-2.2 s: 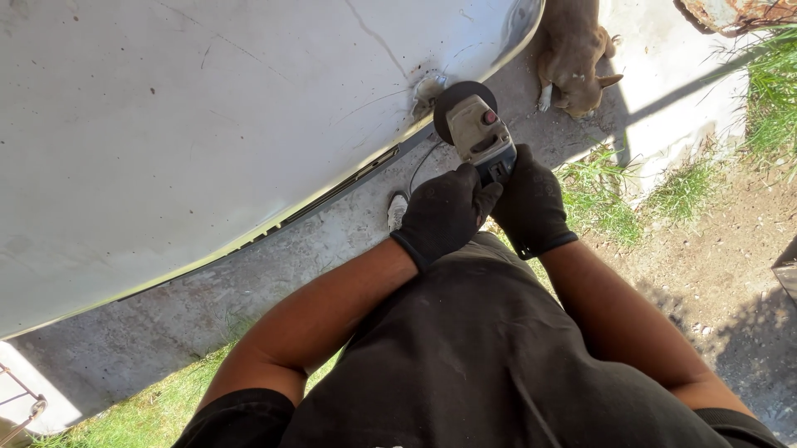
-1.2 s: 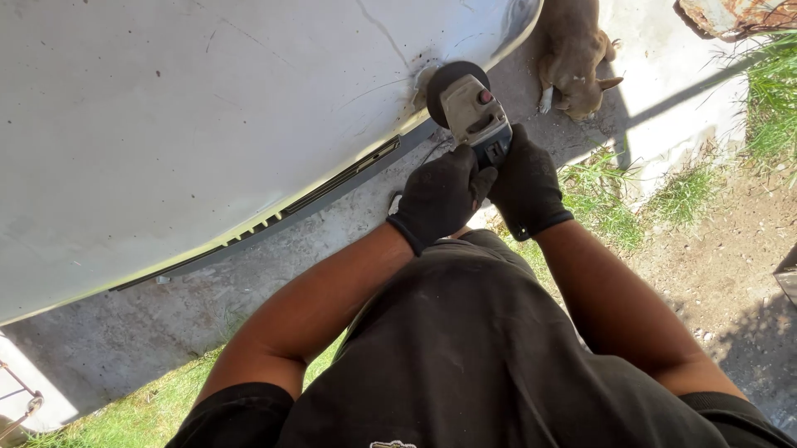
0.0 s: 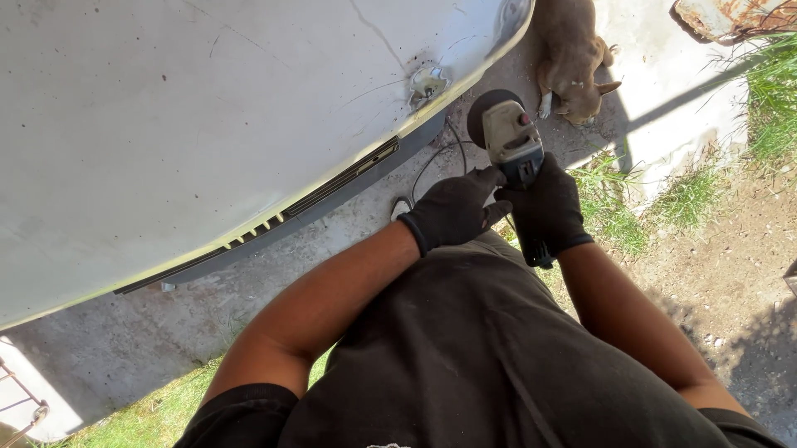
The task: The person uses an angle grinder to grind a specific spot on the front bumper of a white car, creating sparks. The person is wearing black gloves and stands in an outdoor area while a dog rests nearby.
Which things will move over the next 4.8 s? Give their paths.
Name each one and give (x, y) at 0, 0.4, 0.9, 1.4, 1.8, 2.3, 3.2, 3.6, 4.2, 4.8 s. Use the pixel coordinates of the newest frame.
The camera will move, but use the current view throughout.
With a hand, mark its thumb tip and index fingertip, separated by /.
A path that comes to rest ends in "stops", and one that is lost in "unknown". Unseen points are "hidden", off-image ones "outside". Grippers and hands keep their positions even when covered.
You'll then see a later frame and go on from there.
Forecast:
corded angle grinder: (517, 149) (478, 157) (477, 132) (475, 128) (474, 127) (474, 127) (474, 131) (476, 132) stops
left hand: (514, 216)/(507, 177) (497, 208)/(475, 196) (487, 177)/(465, 168) (488, 174)/(468, 171) (486, 166)/(463, 172) (484, 168)/(472, 173) (485, 160)/(468, 171) (486, 168)/(473, 176) (490, 165)/(477, 172) (487, 173)/(481, 163)
right hand: (511, 179)/(530, 170) (482, 192)/(498, 177) (476, 168)/(501, 149) (479, 170)/(501, 146) (481, 171)/(501, 142) (483, 171)/(501, 142) (484, 171)/(504, 139) (484, 174)/(504, 142) stops

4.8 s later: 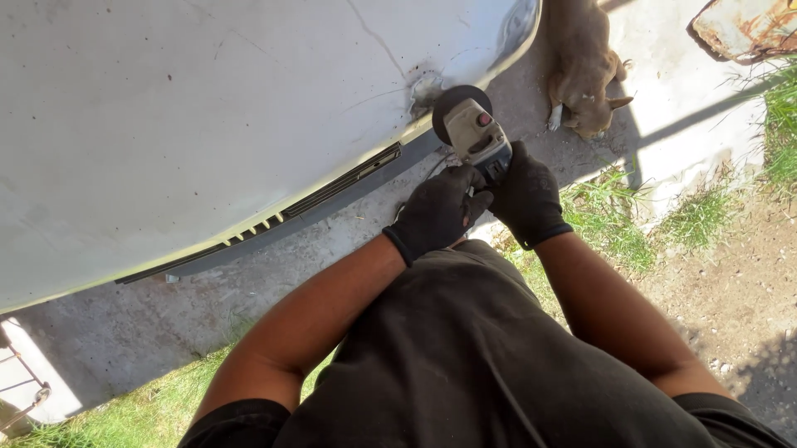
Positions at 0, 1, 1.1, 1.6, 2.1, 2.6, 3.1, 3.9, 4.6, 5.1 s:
corded angle grinder: (483, 146) (460, 158) (477, 139) (491, 140) (470, 148) (467, 137) (476, 131) (567, 187) (637, 230) (639, 223)
left hand: (486, 184)/(481, 173) (482, 194)/(464, 189) (490, 197)/(478, 184) (500, 194)/(492, 182) (495, 200)/(488, 189) (488, 205)/(482, 194) (499, 204)/(493, 194) (508, 232)/(498, 221) (454, 194)/(441, 185) (441, 156)/(439, 137)
right hand: (485, 180)/(505, 158) (461, 182)/(485, 157) (470, 177)/(498, 153) (483, 170)/(512, 141) (475, 180)/(496, 150) (471, 177)/(493, 150) (481, 171)/(502, 148) (536, 216)/(570, 197) (600, 251)/(601, 245) (610, 244)/(612, 231)

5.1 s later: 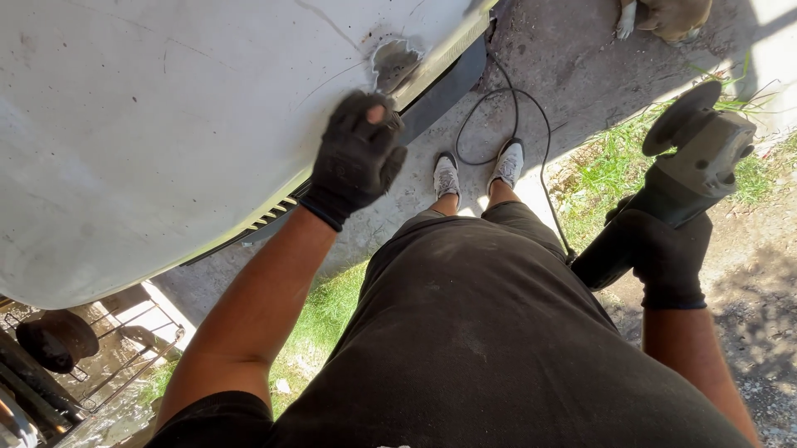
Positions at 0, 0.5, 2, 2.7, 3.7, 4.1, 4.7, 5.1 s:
corded angle grinder: (674, 190) (684, 194) (435, 122) (440, 111) (422, 94) (424, 96) (433, 118) (437, 119)
left hand: (405, 143)/(399, 122) (446, 187)/(447, 172) (453, 195)/(440, 153) (465, 176)/(453, 148) (447, 153)/(434, 125) (453, 161)/(438, 136) (461, 177)/(449, 158) (461, 176)/(452, 159)
right hand: (632, 220)/(639, 201) (632, 223)/(639, 207) (437, 157)/(472, 127) (445, 153)/(478, 110) (450, 124)/(474, 87) (449, 134)/(473, 95) (452, 148)/(478, 111) (453, 150)/(481, 112)

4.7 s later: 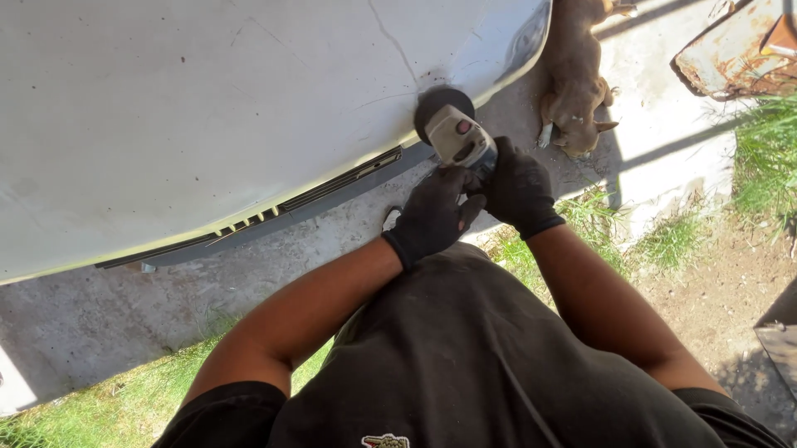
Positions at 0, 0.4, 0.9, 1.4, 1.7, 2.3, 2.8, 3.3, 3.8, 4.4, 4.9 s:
corded angle grinder: (467, 149) (469, 152) (512, 162) (591, 238) (598, 197) (627, 94) (621, 64) (622, 59) (626, 47) (611, 73) (605, 90)
left hand: (489, 199)/(480, 183) (488, 199)/(480, 184) (494, 222)/(492, 205) (398, 239)/(409, 240) (498, 227)/(500, 219) (677, 147)/(647, 106) (717, 101)/(650, 66) (722, 99)/(660, 64) (718, 110)/(665, 64) (688, 143)/(658, 112) (667, 150)/(649, 120)
right hand: (474, 179)/(498, 153) (472, 181)/(498, 155) (497, 199)/(530, 179) (559, 262)/(583, 253) (571, 226)/(595, 205) (598, 142)/(619, 107) (594, 108)/(619, 66) (599, 103)/(619, 57) (611, 95)/(633, 47) (582, 122)/(599, 92) (566, 113)/(580, 91)

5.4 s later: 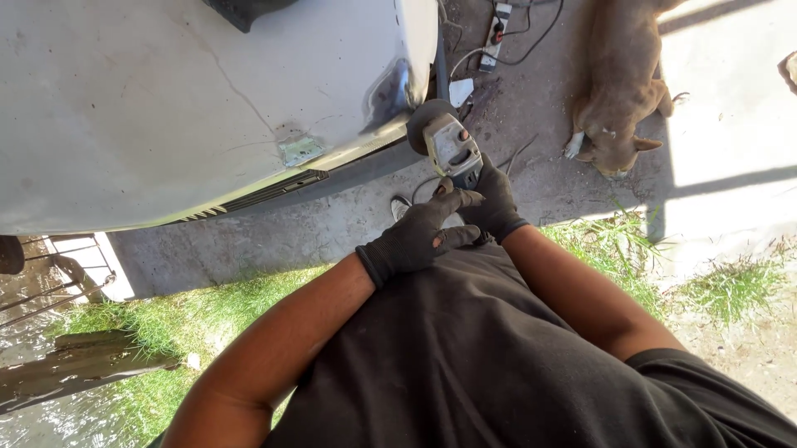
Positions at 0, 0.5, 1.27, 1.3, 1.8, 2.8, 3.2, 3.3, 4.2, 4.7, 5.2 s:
corded angle grinder: (458, 158) (467, 128) (398, 138) (399, 135) (391, 141) (409, 124) (431, 142) (426, 146) (451, 126) (448, 126) (445, 141)
left hand: (477, 233)/(482, 199) (477, 216)/(483, 170) (383, 252)/(409, 182) (389, 249)/(413, 184) (387, 236)/(394, 186) (417, 224)/(419, 179) (425, 219)/(432, 167) (420, 217)/(429, 174) (467, 206)/(465, 171) (452, 202)/(461, 167) (469, 214)/(462, 181)
right hand: (437, 169)/(463, 147) (448, 163)/(481, 138) (416, 183)/(454, 146) (414, 182)/(454, 147) (410, 191)/(455, 154) (419, 171)/(470, 135) (438, 188)/(485, 153) (442, 189)/(480, 152) (449, 175)/(486, 135) (458, 173)/(492, 135) (455, 183)/(486, 150)

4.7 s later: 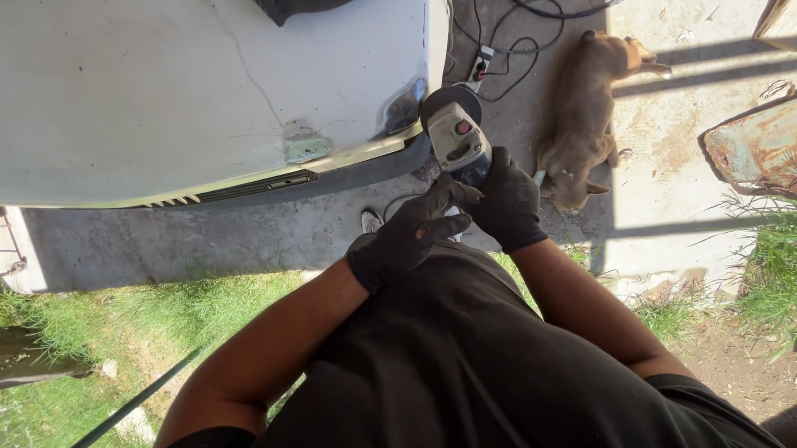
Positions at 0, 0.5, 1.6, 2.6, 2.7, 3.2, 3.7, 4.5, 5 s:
corded angle grinder: (462, 151) (456, 164) (462, 155) (461, 158) (460, 157) (452, 154) (461, 162) (465, 170) (458, 172)
left hand: (472, 217)/(479, 188) (485, 230)/(476, 201) (486, 244)/(490, 209) (489, 235)/(474, 195) (486, 237)/(472, 190) (479, 242)/(474, 201) (467, 233)/(477, 202) (477, 250)/(487, 223) (478, 250)/(486, 225)
right hand: (459, 195)/(493, 164) (453, 204)/(483, 177) (430, 195)/(455, 169) (454, 193)/(487, 166) (447, 195)/(485, 169) (444, 193)/(481, 167) (446, 194)/(485, 167) (442, 195)/(470, 176) (447, 209)/(463, 182)

